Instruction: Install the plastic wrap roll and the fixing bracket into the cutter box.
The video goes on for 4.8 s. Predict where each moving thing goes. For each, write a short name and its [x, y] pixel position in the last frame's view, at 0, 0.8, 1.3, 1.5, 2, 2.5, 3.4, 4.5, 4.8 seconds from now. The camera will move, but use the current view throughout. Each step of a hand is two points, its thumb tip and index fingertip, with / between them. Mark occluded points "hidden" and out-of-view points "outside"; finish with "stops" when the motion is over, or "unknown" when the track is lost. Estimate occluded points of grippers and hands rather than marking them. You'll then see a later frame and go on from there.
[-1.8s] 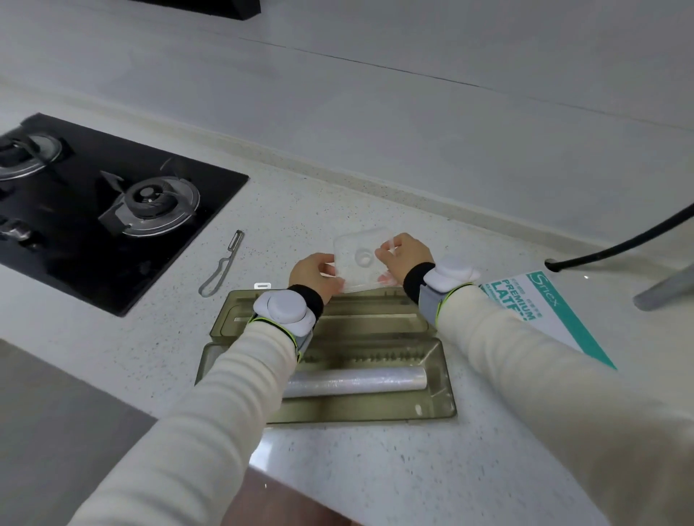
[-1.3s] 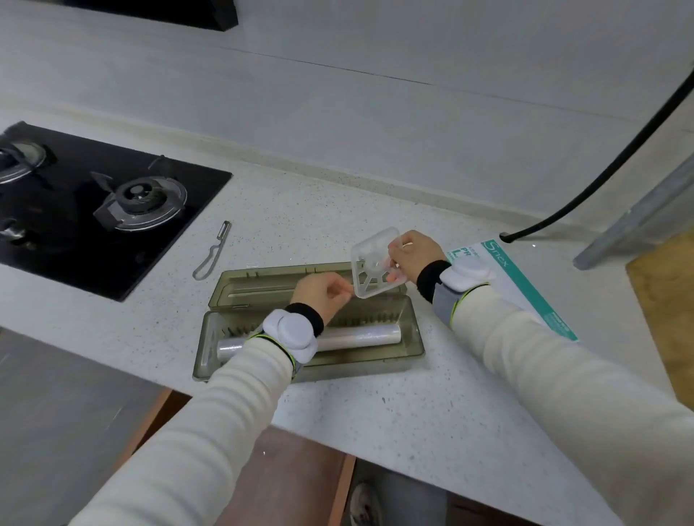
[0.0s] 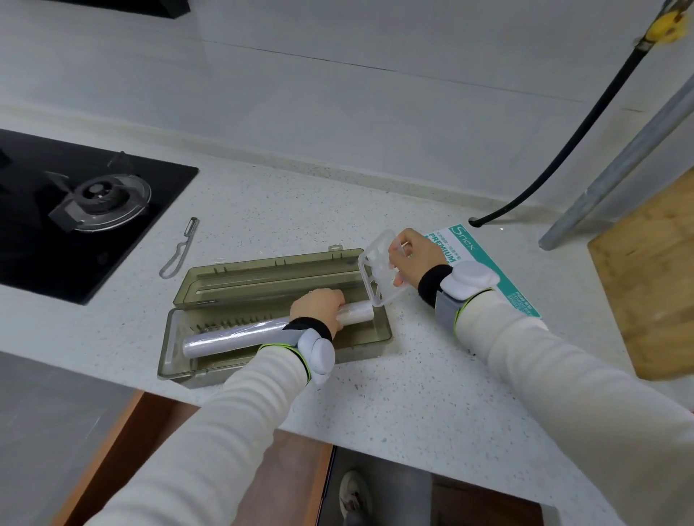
clear plastic fixing bracket: [382, 268] [389, 284] [377, 290] [381, 296] [384, 304] [384, 305] [381, 306] [381, 306] [376, 309]
right hand: [393, 251]/[393, 251] [399, 263]/[399, 264] [389, 276]/[390, 276] [383, 281]/[389, 281] [376, 280]/[386, 284] [376, 275]/[387, 288] [384, 287]/[384, 294] [390, 297]/[388, 295] [381, 292]/[379, 309]

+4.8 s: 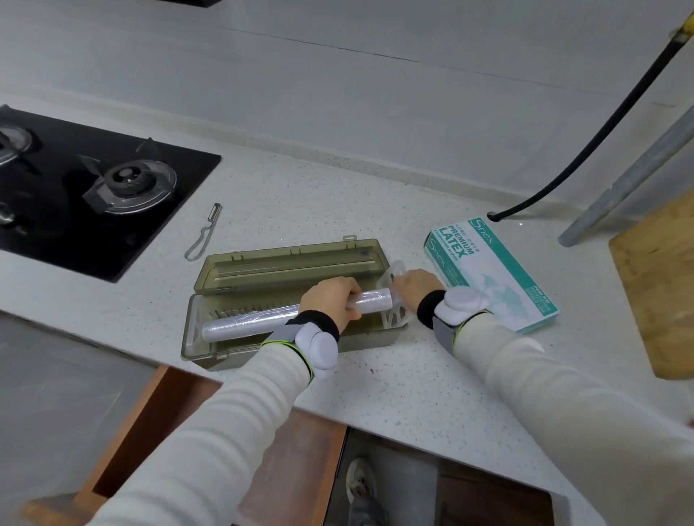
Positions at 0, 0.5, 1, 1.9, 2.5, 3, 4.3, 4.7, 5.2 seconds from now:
clear plastic fixing bracket: [395, 296] [398, 291] [395, 296] [393, 294] [393, 292] [391, 297] [387, 304] stops
left hand: [357, 309]/[359, 287] [359, 305]/[360, 286] [357, 309]/[358, 288] [355, 308]/[356, 288] [361, 342]/[353, 288] [358, 312]/[353, 295] [357, 314]/[351, 303] stops
right hand: [400, 280]/[398, 296] [400, 271]/[402, 292] [404, 284]/[403, 285] [402, 280]/[398, 285] [394, 272]/[398, 286] [395, 276]/[397, 297] [383, 274]/[383, 270] [385, 275]/[384, 269] [382, 276]/[384, 264]

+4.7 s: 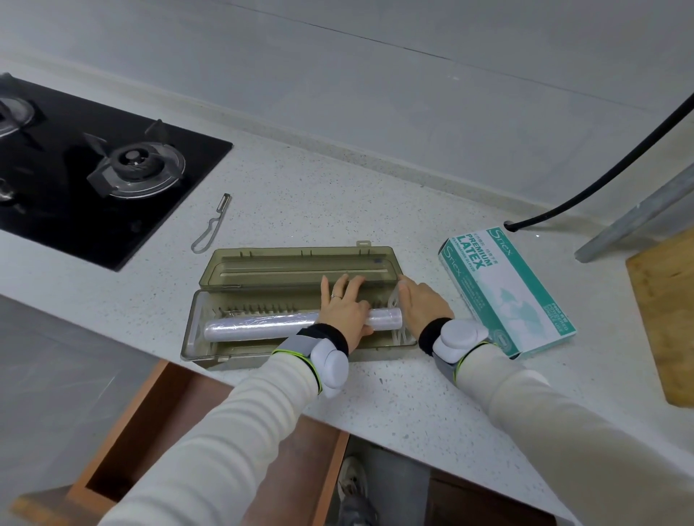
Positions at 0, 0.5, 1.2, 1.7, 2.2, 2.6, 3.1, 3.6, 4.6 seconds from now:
right hand: [401, 283]/[399, 276] [398, 284]/[400, 271] [401, 290]/[401, 278] [394, 290]/[409, 292] [413, 304]/[412, 296] [413, 293]/[414, 288] [411, 284]/[411, 283] [405, 289]/[407, 289] [399, 276]/[410, 291]

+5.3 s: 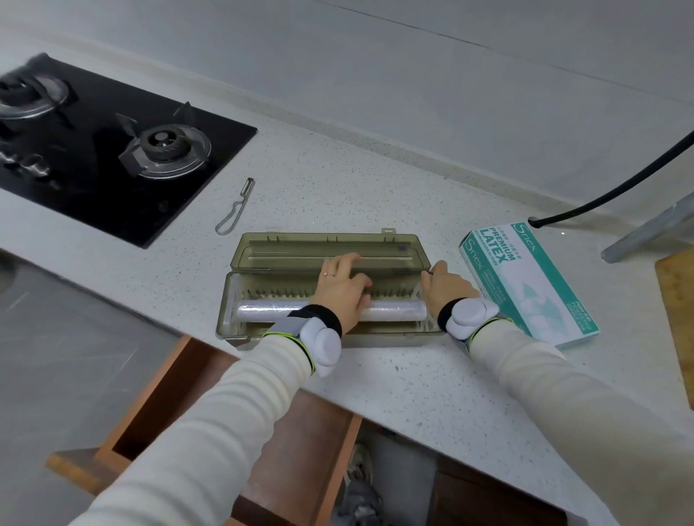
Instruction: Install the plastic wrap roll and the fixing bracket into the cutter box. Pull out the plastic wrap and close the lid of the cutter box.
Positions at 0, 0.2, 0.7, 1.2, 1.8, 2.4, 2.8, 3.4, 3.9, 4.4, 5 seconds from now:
clear plastic fixing bracket: [426, 306] [441, 311] [453, 318] [451, 296] stops
plastic wrap roll: [331, 310] [347, 312] [358, 310] [359, 309] [360, 309] [355, 309] [354, 309] [350, 309] stops
translucent olive cutter box with hinged lid: [330, 290] [347, 290] [358, 291] stops
left hand: [366, 290]/[366, 281] [344, 287]/[345, 275] [344, 290]/[339, 280] [351, 296]/[338, 297] [348, 290]/[346, 286] [308, 286]/[312, 271] [303, 317]/[294, 284] [294, 296]/[291, 300] [297, 288]/[291, 281] [300, 290]/[294, 295] [298, 287]/[293, 295]
right hand: [426, 271]/[439, 276] [444, 273]/[456, 274] [447, 265]/[448, 252] [403, 300]/[401, 290] [390, 293]/[390, 296] [382, 316]/[380, 296] [382, 316]/[380, 298] [361, 306]/[360, 283] [308, 303]/[304, 283] [311, 302]/[309, 296] [357, 305]/[362, 302]

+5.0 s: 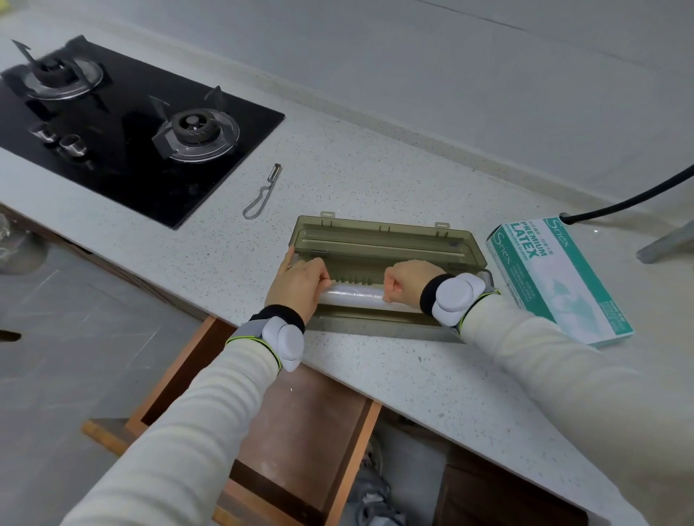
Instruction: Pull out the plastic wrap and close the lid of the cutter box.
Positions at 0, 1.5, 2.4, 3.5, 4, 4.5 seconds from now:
plastic wrap roll: [373, 297] [388, 299] [391, 300] [391, 301] stops
left hand: [326, 273]/[321, 280] [323, 275]/[319, 281] [322, 289]/[319, 291] [319, 248]/[314, 251] [318, 233]/[312, 234] [315, 227]/[314, 228]
right hand: [385, 293]/[389, 290] [452, 301]/[451, 295] [465, 292]/[466, 293] [481, 269]/[476, 261] [478, 259]/[475, 247] [472, 244]/[472, 240]

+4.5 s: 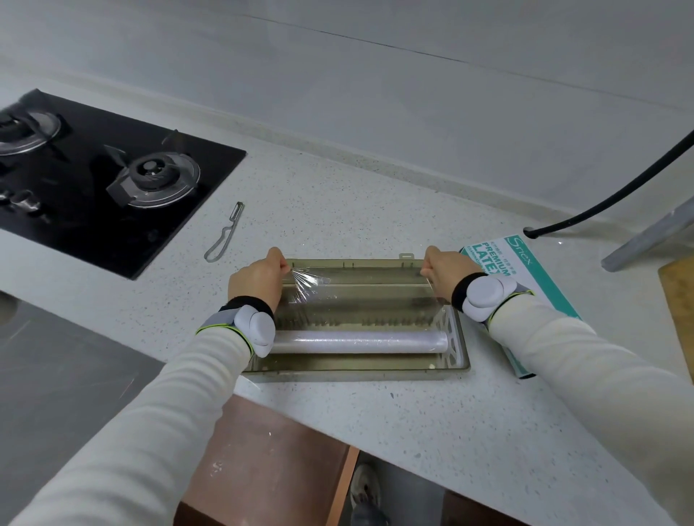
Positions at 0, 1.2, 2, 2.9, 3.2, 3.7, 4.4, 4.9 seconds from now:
translucent olive cutter box with hinged lid: [351, 320] [351, 320] [350, 316] [349, 307] stops
left hand: [274, 268]/[273, 268] [290, 270]/[285, 272] [296, 278]/[287, 281] [290, 260]/[282, 263] [288, 254]/[277, 258] [287, 257]/[271, 262] [284, 260]/[268, 266] [285, 261]/[267, 266]
right hand: [432, 273]/[433, 268] [417, 271]/[420, 276] [414, 283]/[415, 285] [419, 257]/[424, 261] [424, 255]/[430, 260] [423, 263]/[438, 267] [425, 258]/[440, 268] [436, 258]/[445, 267]

